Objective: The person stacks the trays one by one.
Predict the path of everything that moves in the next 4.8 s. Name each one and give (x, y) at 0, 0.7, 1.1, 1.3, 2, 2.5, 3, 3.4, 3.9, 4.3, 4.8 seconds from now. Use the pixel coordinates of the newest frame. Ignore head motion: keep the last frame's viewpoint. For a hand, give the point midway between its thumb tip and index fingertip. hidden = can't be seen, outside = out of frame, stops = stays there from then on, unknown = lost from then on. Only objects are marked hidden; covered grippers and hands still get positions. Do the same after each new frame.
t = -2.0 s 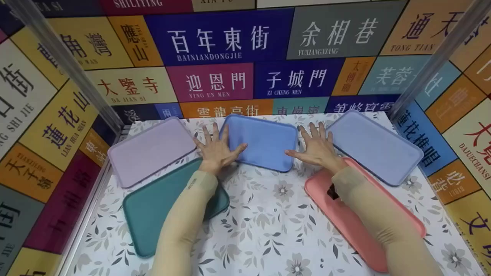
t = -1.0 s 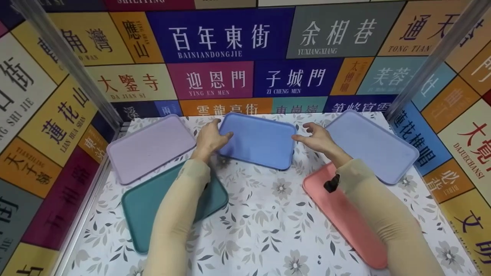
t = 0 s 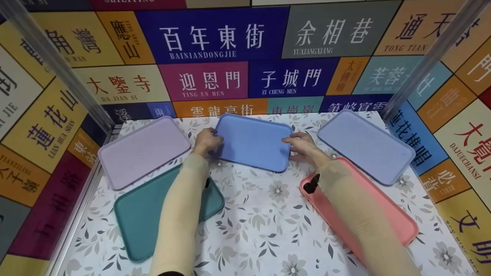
medium blue tray: (251, 143) (252, 142) (254, 138) (255, 137) (257, 128) (260, 123) (261, 121) (263, 121) (266, 118) (256, 127) (250, 139)
left hand: (225, 133) (220, 132) (220, 128) (220, 126) (220, 120) (221, 120) (226, 120) (228, 120) (228, 120) (217, 111) (224, 118)
right hand: (291, 134) (295, 139) (299, 135) (300, 132) (305, 124) (309, 122) (288, 133) (284, 134) (288, 132) stops

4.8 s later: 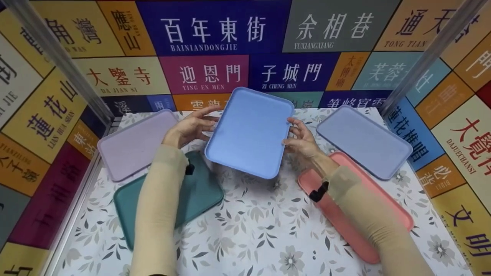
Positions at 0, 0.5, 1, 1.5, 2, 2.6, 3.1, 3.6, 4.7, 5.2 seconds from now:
medium blue tray: (250, 132) (256, 131) (259, 130) (260, 138) stops
left hand: (224, 111) (230, 117) (235, 124) (235, 132) (235, 135) (234, 136) (232, 136) (220, 140) (149, 177) (127, 202)
right hand: (289, 127) (292, 121) (292, 121) (289, 128) (288, 132) (288, 133) (286, 129) (266, 130) (222, 155) (212, 164)

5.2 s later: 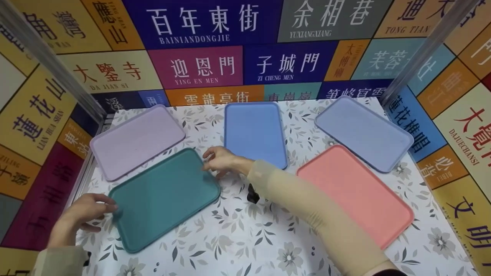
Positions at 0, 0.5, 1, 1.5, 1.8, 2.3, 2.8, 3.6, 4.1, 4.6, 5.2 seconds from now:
dark green tray: (163, 199) (164, 198) (162, 196) (157, 184) (153, 175) (154, 162) (154, 138) (163, 126) (166, 127) (170, 131) (168, 145)
left hand: (122, 202) (123, 201) (121, 198) (115, 186) (106, 173) (108, 160) (111, 145) (128, 139) (131, 143) (124, 143) (139, 138)
right hand: (207, 161) (204, 165) (208, 165) (206, 153) (205, 145) (208, 130) (214, 115) (199, 125) (203, 126) (208, 128) (207, 135)

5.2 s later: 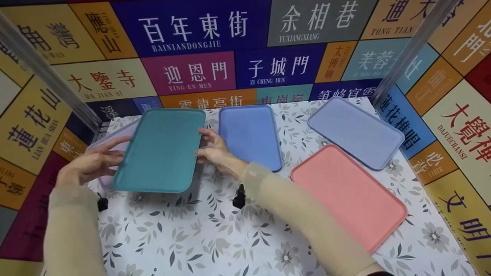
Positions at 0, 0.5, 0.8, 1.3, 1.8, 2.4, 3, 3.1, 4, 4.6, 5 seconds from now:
dark green tray: (161, 150) (165, 150) (174, 144) (192, 138) (212, 132) (234, 132) (247, 135) stops
left hand: (134, 144) (140, 143) (149, 139) (166, 133) (185, 129) (208, 129) (224, 134) (224, 134) (226, 139) (229, 137) (235, 136)
right hand: (201, 139) (206, 136) (213, 130) (229, 125) (248, 122) (267, 123) (278, 126) (279, 126) (281, 129) (283, 134) (298, 136)

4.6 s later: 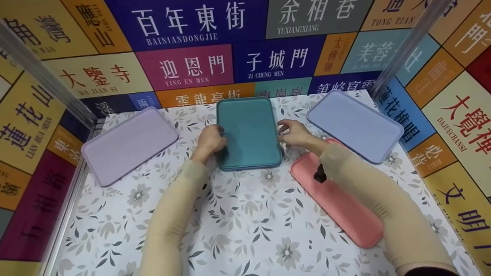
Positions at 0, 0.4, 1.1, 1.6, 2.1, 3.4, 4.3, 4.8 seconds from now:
coral pink tray: (342, 195) (342, 195) (342, 195) (342, 195) (342, 195) (355, 167) (329, 130) (318, 123)
left hand: (228, 133) (234, 131) (279, 140) (300, 154) (305, 157) (307, 140) (292, 120) (292, 123)
right hand: (282, 128) (297, 131) (342, 143) (374, 160) (398, 182) (411, 165) (382, 137) (368, 130)

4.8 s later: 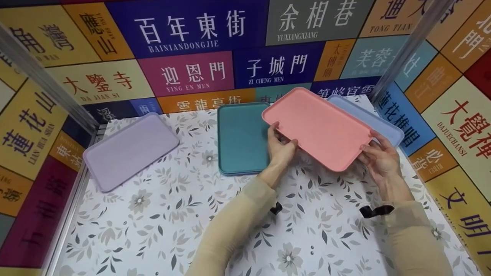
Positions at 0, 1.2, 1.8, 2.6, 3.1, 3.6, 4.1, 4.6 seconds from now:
coral pink tray: (318, 129) (299, 139) (275, 132) (248, 133) stops
left hand: (292, 128) (266, 128) (245, 120) (225, 121) (225, 122) (224, 130) (224, 133) (210, 134)
right hand: (368, 135) (330, 123) (308, 123) (279, 125) (279, 127) (279, 131) (280, 129) (270, 125)

